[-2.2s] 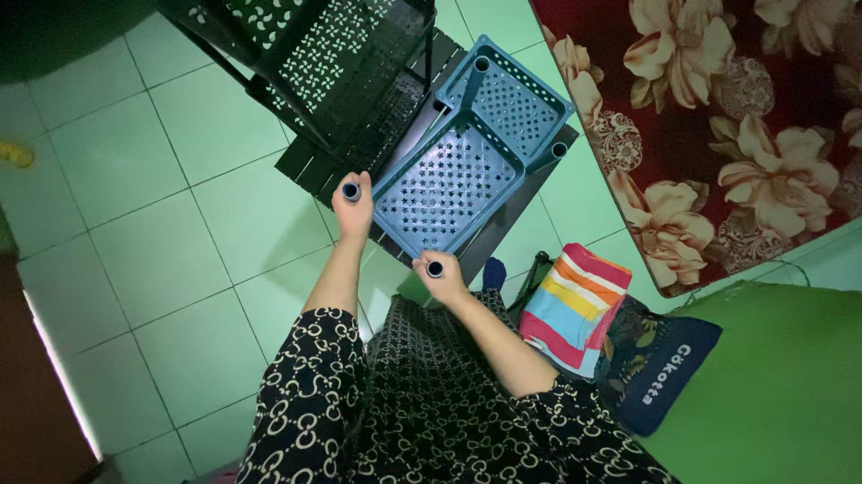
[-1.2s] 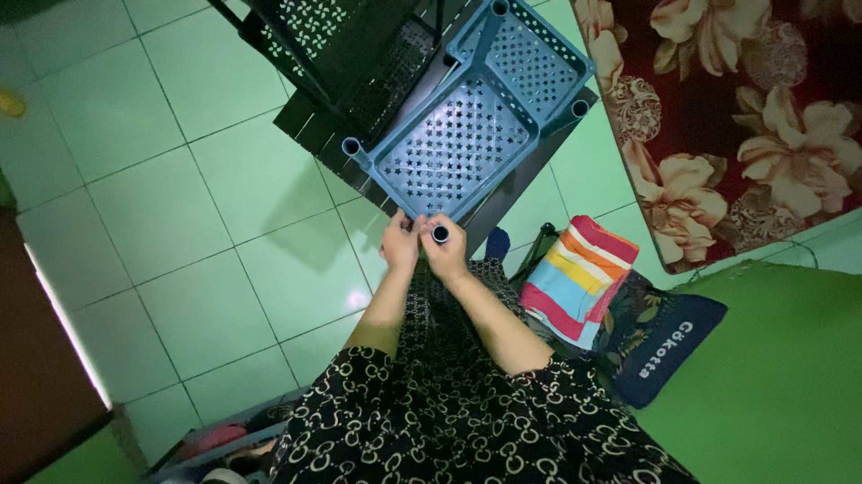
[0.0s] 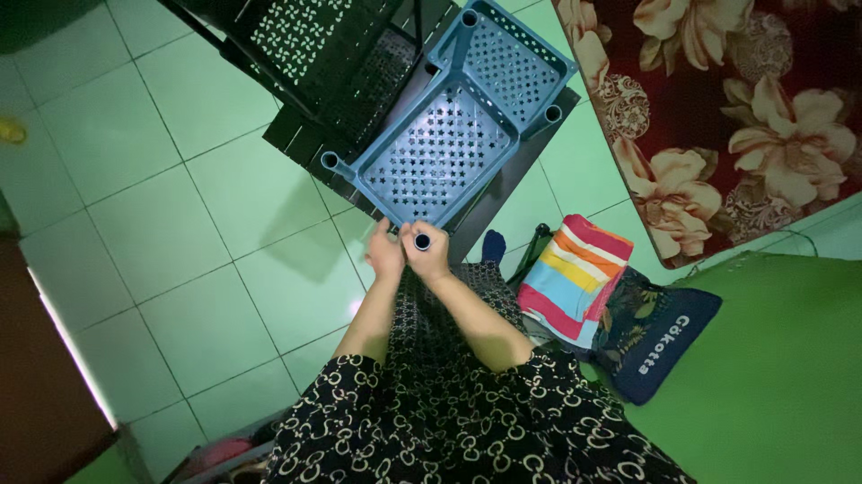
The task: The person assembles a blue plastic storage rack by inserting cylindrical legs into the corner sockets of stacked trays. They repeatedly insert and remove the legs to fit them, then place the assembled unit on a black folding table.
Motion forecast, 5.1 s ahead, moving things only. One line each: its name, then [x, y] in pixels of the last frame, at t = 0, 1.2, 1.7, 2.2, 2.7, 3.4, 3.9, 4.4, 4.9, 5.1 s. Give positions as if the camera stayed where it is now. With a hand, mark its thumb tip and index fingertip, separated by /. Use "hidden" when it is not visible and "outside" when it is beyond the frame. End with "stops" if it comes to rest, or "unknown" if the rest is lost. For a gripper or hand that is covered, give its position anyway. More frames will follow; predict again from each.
blue perforated rack base with upright legs: [435, 153] [433, 174] [452, 173] [450, 180] [457, 183] [450, 185] [459, 158] [461, 164] hidden hidden
blue star-perforated top tray: [505, 71] [505, 71] [505, 71] [505, 71] [505, 71] [523, 84] outside [575, 2] [447, 123] [444, 123]
left hand: [406, 226]/[387, 217] [414, 243]/[408, 244] [421, 241]/[426, 250] [420, 247]/[425, 254] [436, 263]/[420, 261] [446, 271]/[414, 264] [453, 236]/[420, 224] [444, 258]/[403, 234] [432, 244]/[417, 231] [437, 245]/[418, 233]
right hand: [404, 229]/[414, 243] [510, 177]/[540, 148] [519, 134]/[530, 148] [522, 143]/[535, 156] [552, 144]/[554, 135] [551, 122]/[548, 128] [660, 79]/[648, 87] [662, 56]/[650, 65] [549, 69]/[545, 69] [543, 70]/[542, 69]

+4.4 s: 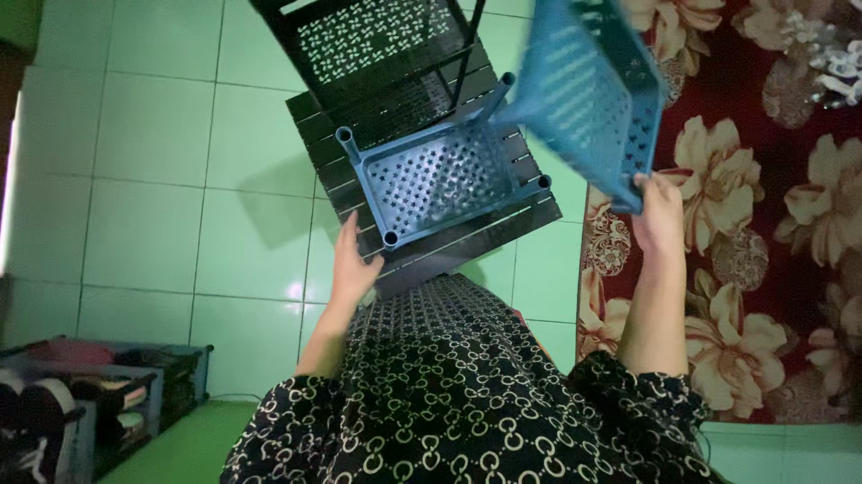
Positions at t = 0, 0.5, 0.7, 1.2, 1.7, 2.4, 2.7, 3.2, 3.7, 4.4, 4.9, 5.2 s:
blue perforated rack base with upright legs: [439, 180] hidden hidden hidden hidden hidden hidden hidden hidden [441, 154] stops
blue star-perforated top tray: [593, 94] [407, 140] [403, 140] [410, 141] [411, 144] [426, 140] [418, 143] [419, 141] [424, 136] [412, 141] stops
left hand: [382, 257]/[355, 215] [375, 233]/[368, 215] [380, 237]/[368, 218] [378, 233]/[368, 214] [379, 235]/[369, 215] [373, 232]/[368, 215] [381, 236]/[370, 216] [384, 238]/[371, 218] [355, 209]/[356, 200] [330, 134]/[321, 108] [330, 131]/[324, 108] [323, 122]/[329, 110]
right hand: [641, 176]/[629, 179] [548, 135]/[546, 135] [543, 134]/[543, 134] [543, 133]/[548, 135] [540, 136]/[545, 135] [539, 132]/[547, 133] [537, 129]/[542, 128] [539, 127]/[541, 121] [535, 124]/[539, 123] [533, 123]/[541, 124] stops

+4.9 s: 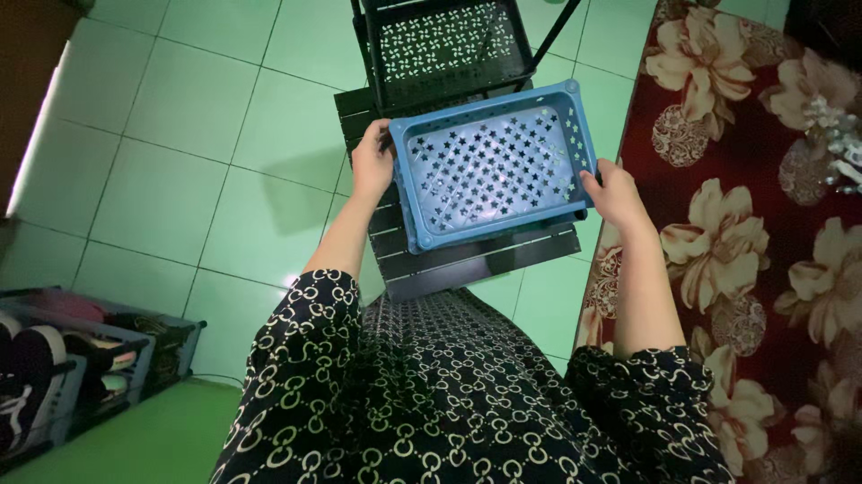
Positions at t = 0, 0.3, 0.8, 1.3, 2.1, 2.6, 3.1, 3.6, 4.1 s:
left hand: [393, 146]/[393, 125] [389, 137]/[397, 127] [394, 125]/[398, 135] [394, 144]/[381, 132] [417, 250]/[426, 247] [424, 251]/[411, 235] [488, 267]/[497, 243] [465, 257]/[493, 239] [463, 257]/[492, 240]
right hand: [583, 174]/[594, 176] [583, 178]/[594, 179] [580, 180]/[593, 182] [591, 172]/[595, 177] [572, 234]/[601, 211] [572, 234]/[596, 214] [571, 233]/[595, 213] [574, 229]/[585, 215] [577, 232]/[601, 208]

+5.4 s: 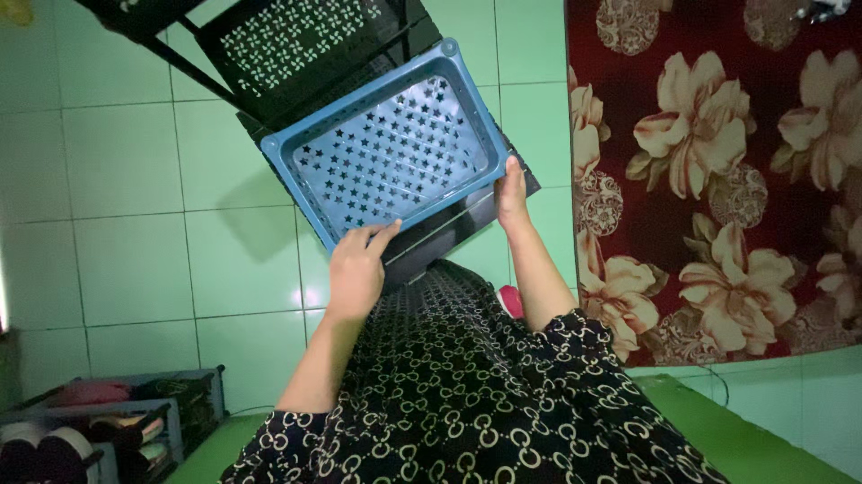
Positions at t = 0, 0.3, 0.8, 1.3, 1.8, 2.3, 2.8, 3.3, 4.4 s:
blue perforated rack base with upright legs: hidden hidden hidden hidden hidden hidden [453, 191] [478, 182] hidden
blue star-perforated top tray: [387, 151] [387, 156] [387, 156] [386, 159] [387, 162] [426, 176] [460, 181] [507, 155] [444, 174]
left hand: [376, 250]/[396, 223] [374, 252]/[393, 226] [372, 258]/[394, 227] [372, 257]/[393, 228] [370, 263]/[394, 230] [370, 255]/[392, 237] [421, 226]/[380, 204] [449, 164]/[437, 140] [331, 208]/[336, 191]
right hand: [514, 156]/[491, 151] [520, 102]/[498, 103] [456, 46]/[446, 63] [454, 49]/[447, 69] [455, 50]/[448, 72] [527, 98]/[517, 112] [591, 156]/[576, 151] [616, 207]/[600, 205] [415, 259]/[408, 271]

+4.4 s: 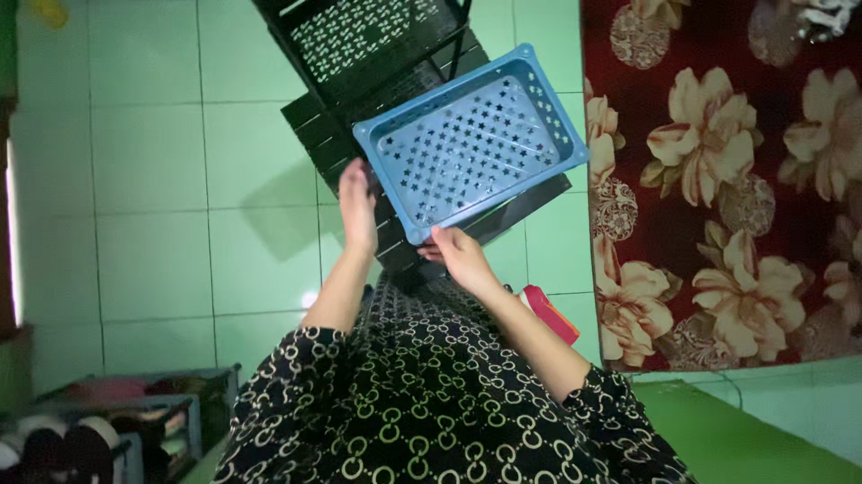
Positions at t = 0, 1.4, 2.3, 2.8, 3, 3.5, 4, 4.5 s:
blue star-perforated top tray: [469, 144] [425, 145] [418, 139] [415, 140] [425, 146] [499, 134] [487, 138] [491, 132]
left hand: [358, 176]/[361, 162] [369, 242]/[339, 211] [387, 173]/[349, 143] [383, 175]/[349, 148] [373, 178]/[335, 155] [397, 121]/[399, 124] [398, 133]/[392, 133] [479, 188]/[467, 138]
right hand: [438, 226]/[429, 240] [376, 244]/[369, 229] [479, 128]/[500, 77] [480, 128]/[500, 79] [500, 125]/[519, 88] [450, 238]/[473, 213] [436, 222]/[442, 216] [436, 222]/[439, 221]

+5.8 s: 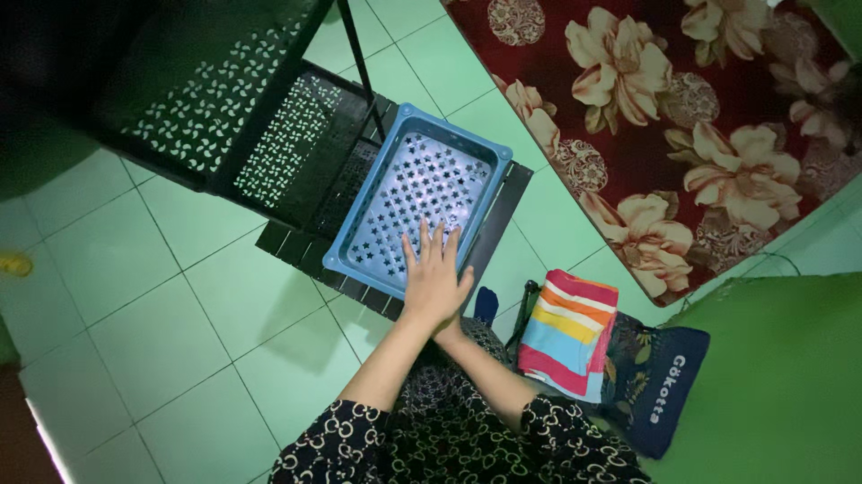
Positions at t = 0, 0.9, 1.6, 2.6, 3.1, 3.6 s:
left hand: [468, 268]/[455, 225] [453, 272]/[459, 224] [459, 278]/[459, 229] [456, 275]/[456, 228] [456, 283]/[459, 232] [470, 277]/[450, 228]

